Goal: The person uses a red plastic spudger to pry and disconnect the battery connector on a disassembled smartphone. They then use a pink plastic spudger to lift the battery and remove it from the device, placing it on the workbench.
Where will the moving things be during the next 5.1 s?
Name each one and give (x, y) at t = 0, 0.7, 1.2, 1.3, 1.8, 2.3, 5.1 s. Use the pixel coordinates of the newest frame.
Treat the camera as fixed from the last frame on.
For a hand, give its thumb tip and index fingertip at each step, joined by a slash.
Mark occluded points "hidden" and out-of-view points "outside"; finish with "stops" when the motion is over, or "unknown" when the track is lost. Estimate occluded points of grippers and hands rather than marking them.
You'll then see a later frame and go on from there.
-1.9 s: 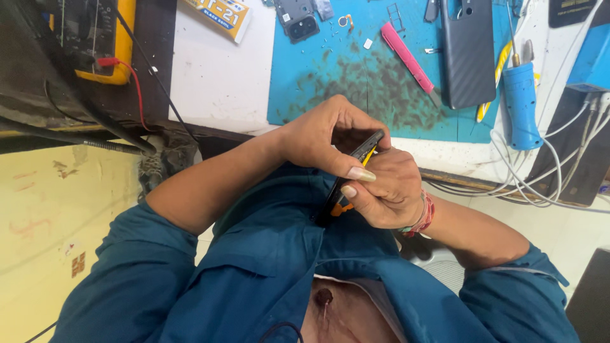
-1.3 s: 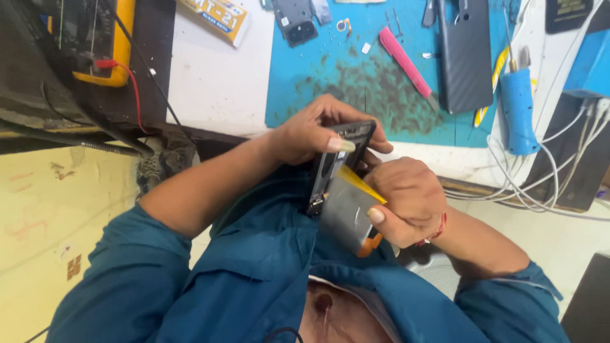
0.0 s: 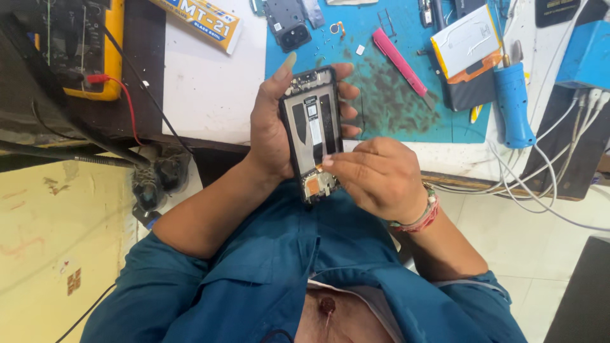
black smartphone frame: (313, 133) (331, 156) (313, 113) (320, 110) (347, 103) (428, 63) (405, 62)
silver-backed phone display panel: hidden hidden (289, 126) (291, 117) (307, 109) (316, 102) outside
left hand: (280, 66)/(349, 69) (320, 92)/(371, 100) (246, 80)/(305, 39) (247, 66)/(305, 39) (270, 58)/(312, 49) (304, 67)/(314, 50) (340, 106)/(346, 92)
right hand: (336, 170)/(326, 159) (423, 82)/(447, 83) (317, 164)/(356, 107) (318, 161)/(359, 108) (343, 156)/(381, 113) (402, 108)/(453, 83) outside

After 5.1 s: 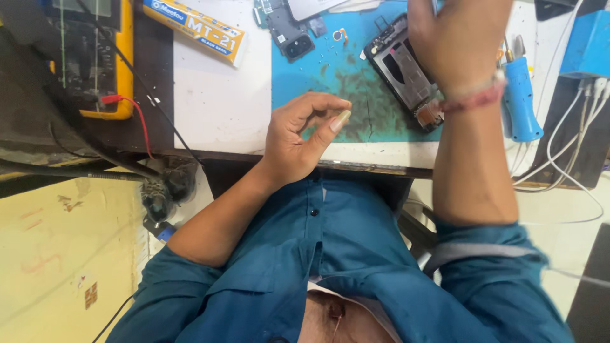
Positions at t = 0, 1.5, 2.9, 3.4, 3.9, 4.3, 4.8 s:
black smartphone frame: (405, 71) (365, 114) (347, 115) (344, 118) (349, 114) (351, 114) (347, 117)
pink-handled blade tool: hidden (418, 61) (429, 95) (421, 93) (422, 109) (421, 132) (424, 98)
left hand: (341, 121)/(346, 106) (348, 121)/(334, 78) (349, 185)/(319, 99) (346, 180)/(319, 100) stops
right hand: (420, 6)/(430, 5) (441, 89)/(443, 81) (348, 67)/(347, 63) (350, 73)/(337, 65) (351, 114)/(333, 106) (352, 146)/(338, 137) (341, 65)/(341, 63)

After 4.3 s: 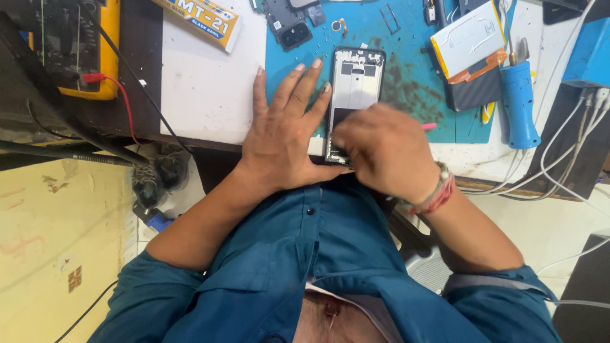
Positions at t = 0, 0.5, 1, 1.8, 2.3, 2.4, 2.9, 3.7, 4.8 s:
pink-handled blade tool: (428, 127) (434, 91) (436, 84) (429, 119) (425, 134) (425, 133) (430, 140) (429, 150) (428, 142)
left hand: (347, 171)/(325, 88) (347, 172)/(323, 90) (344, 169)/(325, 91) (345, 168)/(325, 90) (341, 165)/(330, 91) (342, 165)/(335, 88) (348, 167)/(342, 90) stops
right hand: (354, 138)/(340, 128) (347, 51)/(347, 49) (354, 58)/(348, 56) (348, 120)/(339, 115) (344, 147)/(334, 141) (342, 145)/(332, 138) (345, 122)/(340, 116) (342, 129)/(337, 119) (346, 139)/(343, 134)

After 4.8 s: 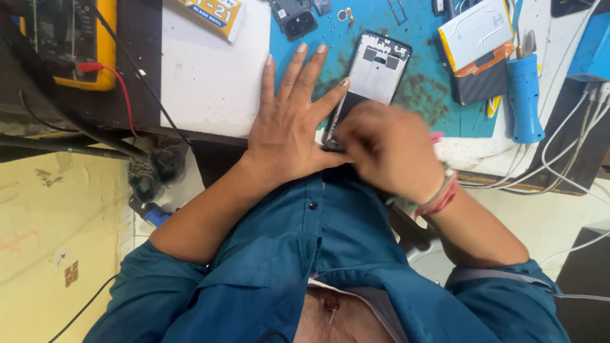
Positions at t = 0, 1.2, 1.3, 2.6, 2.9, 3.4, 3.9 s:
black smartphone frame: (368, 92) (367, 97) (369, 93) (378, 76) (361, 53) (394, 88) (377, 101)
pink-handled blade tool: (436, 136) (455, 85) (446, 107) (436, 154) hidden hidden hidden
left hand: (352, 160)/(346, 81) (351, 162)/(341, 83) (351, 161)/(340, 82) (346, 132)/(346, 102) (329, 93)/(329, 77) (335, 93)/(362, 77) (332, 133)/(318, 67)
right hand: (352, 133)/(349, 128) (373, 93)/(356, 81) (362, 120)/(345, 103) (410, 139)/(414, 121) (387, 147)/(400, 131) (417, 125)/(428, 122) (376, 101)/(374, 89)

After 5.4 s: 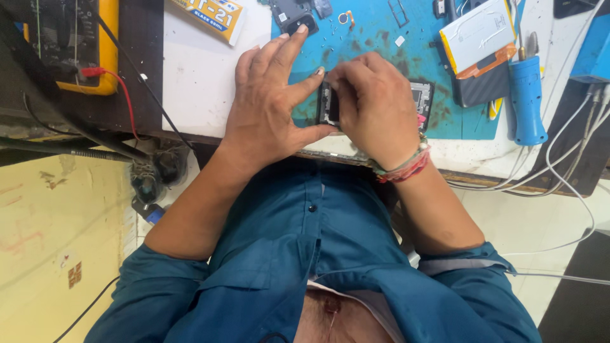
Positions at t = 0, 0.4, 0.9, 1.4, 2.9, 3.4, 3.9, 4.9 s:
pink-handled blade tool: (421, 120) (422, 128) (421, 132) (418, 136) (423, 114) (421, 126) (420, 127) (484, 161)
left hand: (332, 135)/(321, 75) (331, 133)/(322, 75) (328, 133)/(322, 72) (327, 131)/(325, 69) (330, 131)/(327, 70) (330, 132)/(328, 70) (331, 132)/(328, 70) (332, 112)/(325, 58)
right hand: (339, 80)/(336, 76) (339, 97)/(337, 93) (338, 104)/(336, 100) (331, 115)/(330, 112) (340, 136)/(327, 122) (340, 116)/(334, 110) (340, 116)/(333, 109) (416, 107)/(416, 102)

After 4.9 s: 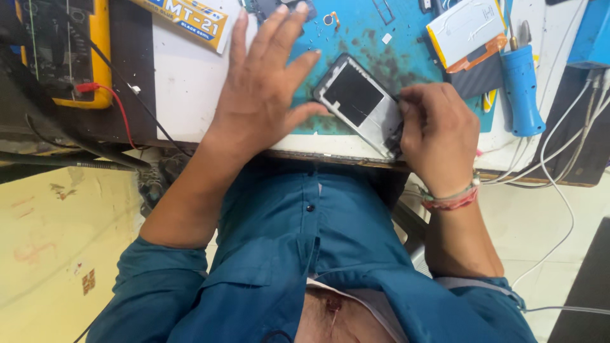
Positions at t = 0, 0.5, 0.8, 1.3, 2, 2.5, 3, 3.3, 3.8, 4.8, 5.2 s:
black smartphone frame: (364, 105) (361, 101) (357, 105) (353, 104) (352, 106) (355, 96) (354, 103) (353, 102) (353, 102) (353, 102) (358, 99)
pink-handled blade tool: (478, 152) (459, 113) (447, 88) (435, 98) (442, 82) (426, 129) (433, 108) (437, 96) (434, 103) (442, 85) (425, 140)
left hand: (325, 112)/(314, 59) (334, 98)/(330, 73) (351, 173)/(330, 80) (349, 170)/(336, 77) (345, 170)/(333, 76) (344, 166)/(337, 69) (345, 168)/(338, 76) (346, 167)/(337, 77) (346, 168)/(338, 77) (345, 168)/(337, 75) (341, 166)/(339, 78)
right hand: (407, 102)/(407, 98) (390, 104)/(392, 98) (370, 50)/(368, 50) (373, 50)/(365, 46) (365, 62)/(353, 56) (348, 139)/(334, 119) (361, 82)/(360, 72) (361, 47)/(361, 42) (362, 45)/(361, 42) (353, 58)/(354, 55) (342, 147)/(337, 143)

